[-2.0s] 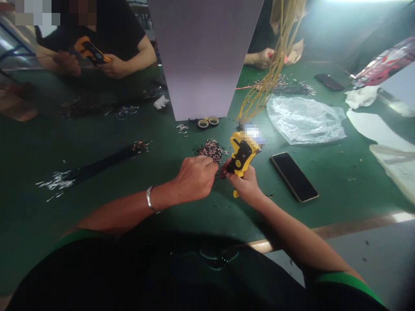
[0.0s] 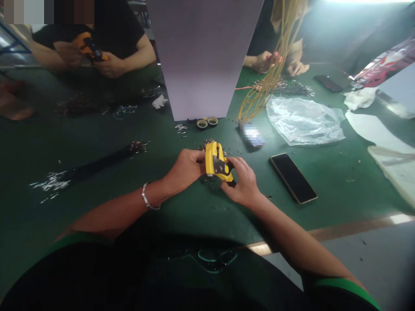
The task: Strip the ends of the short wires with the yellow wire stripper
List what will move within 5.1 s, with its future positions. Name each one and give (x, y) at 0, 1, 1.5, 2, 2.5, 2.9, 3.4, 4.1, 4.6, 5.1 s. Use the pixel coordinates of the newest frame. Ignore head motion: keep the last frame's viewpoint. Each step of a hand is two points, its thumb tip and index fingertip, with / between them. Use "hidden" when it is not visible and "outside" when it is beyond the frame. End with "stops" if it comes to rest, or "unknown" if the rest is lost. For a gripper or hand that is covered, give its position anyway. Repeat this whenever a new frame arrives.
yellow and black wire stripper: (217, 164) (217, 166) (216, 165) (218, 162) (214, 167) (214, 165) (223, 165) (219, 173) stops
short black wire: (204, 162) (204, 163) (204, 162) (209, 161) (204, 167) (202, 168) (193, 157) (196, 163) stops
left hand: (222, 168)/(219, 169) (219, 171)/(211, 173) (214, 169)/(208, 170) (210, 167)/(211, 168) (204, 170)/(207, 175) (201, 171)/(204, 173) (190, 159)/(192, 162) (194, 164)/(197, 166) stops
right hand: (226, 181)/(223, 160) (223, 182)/(221, 170) (222, 183)/(221, 175) (222, 181)/(223, 177) (218, 185)/(217, 182) (216, 187)/(214, 182) (223, 192)/(213, 180) (220, 201)/(209, 189) (219, 203)/(210, 192) (216, 202)/(213, 196)

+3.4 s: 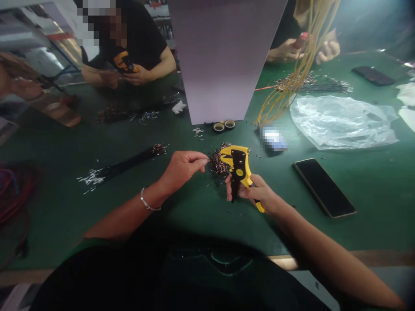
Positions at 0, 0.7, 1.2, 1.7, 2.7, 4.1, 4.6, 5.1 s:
yellow and black wire stripper: (240, 168) (236, 177) (235, 177) (234, 179) (235, 174) (250, 158) (250, 159) (241, 169)
short black wire: hidden hidden hidden hidden hidden (225, 178) (222, 177) (214, 162)
left hand: (207, 161)/(209, 165) (211, 166)/(213, 169) (209, 167)/(213, 170) (209, 167)/(213, 169) (210, 159)/(214, 160) (221, 179)/(226, 182) (219, 178)/(222, 183) (210, 164)/(214, 165)
right hand: (240, 196)/(229, 183) (236, 205)/(225, 192) (236, 207)/(226, 195) (232, 206)/(230, 199) (229, 195)/(230, 189) (245, 187)/(237, 173) (245, 188)/(237, 175) (246, 202)/(231, 187)

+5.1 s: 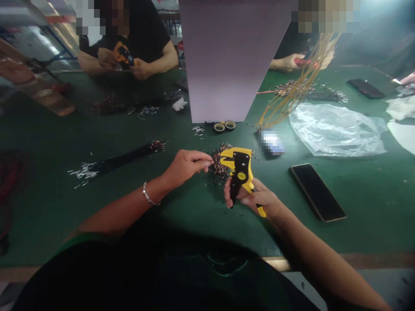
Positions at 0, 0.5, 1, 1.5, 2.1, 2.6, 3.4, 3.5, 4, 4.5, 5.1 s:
yellow and black wire stripper: (241, 170) (240, 175) (240, 176) (238, 175) (242, 169) (235, 173) (242, 169) (244, 168) (234, 174) (226, 181) (226, 180)
short black wire: hidden hidden hidden hidden hidden hidden (218, 171) (218, 171) (224, 178) (213, 182) (214, 182)
left hand: (210, 163)/(214, 164) (212, 168)/(215, 170) (211, 169)/(215, 171) (210, 165)/(212, 168) (209, 162)/(211, 166) (213, 165)/(213, 171) (216, 172)/(217, 179) (217, 173)/(217, 180) (220, 182)/(225, 188) (218, 190)/(229, 191) (219, 187)/(222, 196)
right hand: (245, 204)/(231, 188) (243, 207)/(227, 192) (241, 206)/(230, 196) (233, 202)/(233, 197) (235, 194)/(231, 183) (229, 198)/(226, 184) (234, 196)/(227, 181) (234, 194)/(228, 180) (230, 195)/(228, 185) (233, 198)/(229, 179) (234, 198)/(232, 188)

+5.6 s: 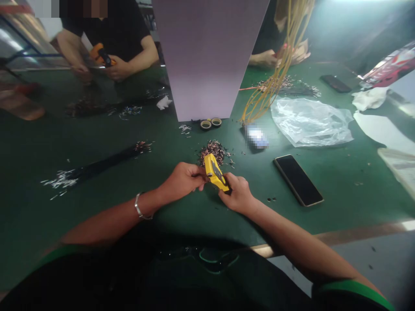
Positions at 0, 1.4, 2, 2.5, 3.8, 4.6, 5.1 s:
yellow and black wire stripper: (215, 173) (224, 171) (221, 175) (221, 176) (219, 172) (224, 167) (225, 166)
short black wire: (206, 176) (201, 158) (200, 163) (199, 164) (203, 157) (197, 158) (195, 155)
left hand: (203, 180)/(203, 187) (196, 161)/(200, 161) (197, 165)/(200, 169) (197, 167)/(202, 170) (198, 159)/(203, 159) (195, 160)/(199, 161) (194, 158)/(195, 157)
right hand: (221, 189)/(219, 185) (222, 196)/(216, 186) (221, 201)/(213, 192) (219, 202)/(216, 196) (218, 196)/(217, 187) (221, 194)/(219, 185) (224, 194)/(218, 183)

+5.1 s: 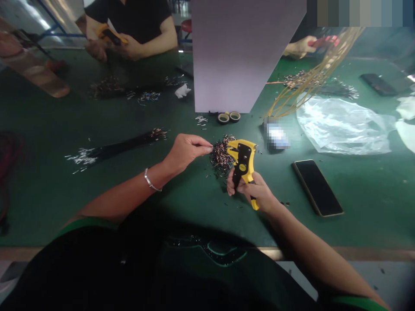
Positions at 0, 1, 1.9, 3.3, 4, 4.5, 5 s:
yellow and black wire stripper: (244, 162) (259, 158) (250, 160) (247, 161) (235, 166) stops
short black wire: hidden (231, 179) (220, 152) (235, 163) (225, 166) stops
left hand: (213, 150)/(213, 149) (228, 178)/(229, 183) (218, 154)/(218, 154) (234, 164)/(235, 169) (234, 172)/(237, 172) (233, 172)/(237, 173) (232, 171)/(233, 170)
right hand: (240, 191)/(234, 179) (241, 180)/(243, 172) (237, 182)/(238, 169) (235, 182)/(236, 173) (238, 184)/(237, 168) (238, 184)/(238, 175) (237, 183)/(239, 178)

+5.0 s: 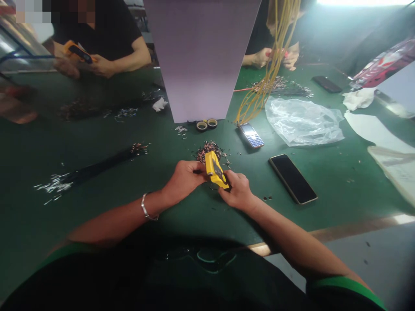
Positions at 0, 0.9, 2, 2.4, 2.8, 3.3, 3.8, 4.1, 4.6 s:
yellow and black wire stripper: (216, 171) (224, 167) (224, 169) (222, 172) (220, 171) (215, 167) (227, 162) (230, 161) (235, 155)
short black wire: (205, 173) (203, 157) (203, 158) (203, 157) (202, 155) (199, 154) (200, 155) (202, 156) hidden
left hand: (211, 177)/(213, 176) (200, 160)/(201, 158) (201, 162)/(203, 159) (199, 160)/(203, 158) (199, 158)/(203, 157) (196, 157)/(200, 155) (198, 157)/(201, 157) (200, 158)/(202, 159) (206, 168)/(209, 173)
right hand: (220, 187)/(221, 182) (223, 194)/(214, 181) (220, 195)/(216, 189) (215, 195)/(217, 188) (216, 193)/(216, 186) (213, 189)/(216, 183) (221, 185)/(221, 176) (222, 185)/(221, 174) (228, 180)/(223, 169)

